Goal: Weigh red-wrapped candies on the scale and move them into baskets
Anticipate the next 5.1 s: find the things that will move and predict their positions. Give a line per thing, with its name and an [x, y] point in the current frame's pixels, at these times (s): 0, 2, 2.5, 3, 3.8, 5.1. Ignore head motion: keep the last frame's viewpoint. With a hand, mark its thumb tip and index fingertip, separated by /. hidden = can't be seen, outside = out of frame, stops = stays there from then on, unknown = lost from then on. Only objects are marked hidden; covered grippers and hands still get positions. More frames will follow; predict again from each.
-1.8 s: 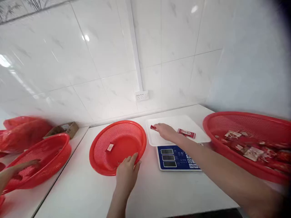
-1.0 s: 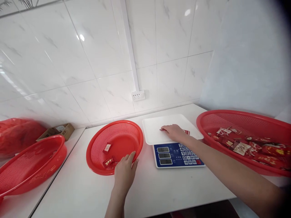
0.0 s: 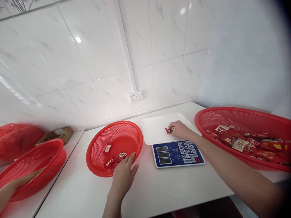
small dark red candy: [169, 130] [111, 144] stops
large square red candy packet: hidden hidden hidden hidden [170, 160] [165, 128]
red and white patterned candy: hidden hidden hidden hidden [158, 153] [176, 169]
left hand: [135, 163]/[134, 153] [164, 142]/[162, 138] [155, 148]/[155, 146] [161, 151]/[162, 149] [167, 155]/[163, 148] [180, 178]/[181, 173]
right hand: [171, 132]/[168, 130] [243, 138]/[244, 138] unknown

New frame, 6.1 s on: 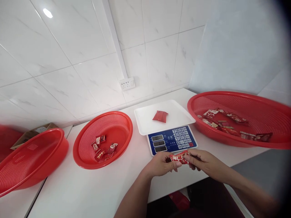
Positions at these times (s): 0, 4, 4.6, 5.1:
red and white patterned candy: [180, 158] [148, 123] stops
maroon candy with lettering: hidden hidden [215, 114] [166, 149]
left hand: [182, 162]/[178, 167] [186, 173]/[187, 164] [183, 164]/[185, 158] [172, 147]/[168, 136]

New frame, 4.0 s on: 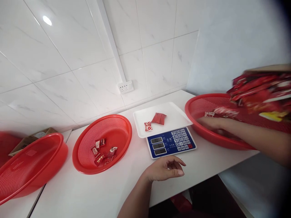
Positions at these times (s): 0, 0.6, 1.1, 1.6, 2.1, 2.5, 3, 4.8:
red candy with round white logo: hidden hidden hidden [172, 145] [170, 145] [155, 125] stops
small bright red candy: hidden hidden hidden [168, 148] [164, 144] [163, 143] [182, 137] [168, 124]
maroon candy with lettering: hidden [212, 116] [165, 151] [159, 151] [154, 148] [152, 147] [172, 159] [161, 125]
left hand: [185, 175]/[186, 167] [182, 166]/[184, 160] [171, 149]/[167, 139] [172, 152]/[168, 145] [164, 146]/[161, 145] [162, 146]/[158, 144] [182, 160]/[176, 157] [194, 196]/[195, 186]

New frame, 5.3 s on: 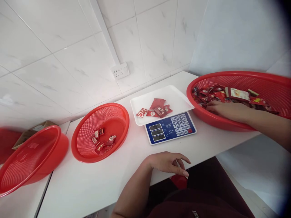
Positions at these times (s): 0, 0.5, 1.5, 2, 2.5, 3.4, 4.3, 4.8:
left hand: [190, 178]/[193, 165] [190, 177]/[192, 163] [190, 177]/[192, 163] [190, 178]/[192, 163] [190, 178]/[192, 163] [137, 140]/[136, 137] [133, 144]/[132, 141] [132, 145]/[130, 142]

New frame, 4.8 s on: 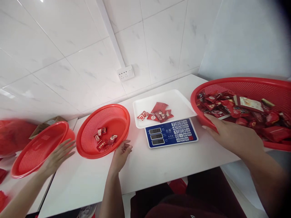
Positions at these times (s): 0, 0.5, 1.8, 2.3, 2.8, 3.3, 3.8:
left hand: [130, 146]/[129, 143] [114, 146]/[115, 142] [151, 152]/[147, 141] [152, 153]/[148, 140] [150, 154]/[148, 142] [146, 148]/[145, 143] [132, 145]/[130, 138]
right hand: [206, 124]/[207, 116] [205, 124]/[207, 115] [191, 137]/[196, 125] [191, 136]/[196, 126] [190, 138]/[192, 126] [188, 136]/[190, 125] [191, 136]/[191, 127]

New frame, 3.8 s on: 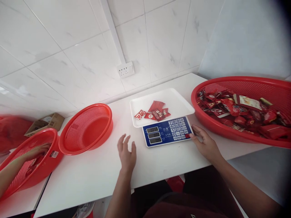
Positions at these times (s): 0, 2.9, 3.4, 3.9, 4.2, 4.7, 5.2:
yellow and red candy: hidden hidden hidden hidden [250, 99] [213, 114] [213, 114]
left hand: [132, 142]/[129, 135] [165, 151]/[167, 150] stops

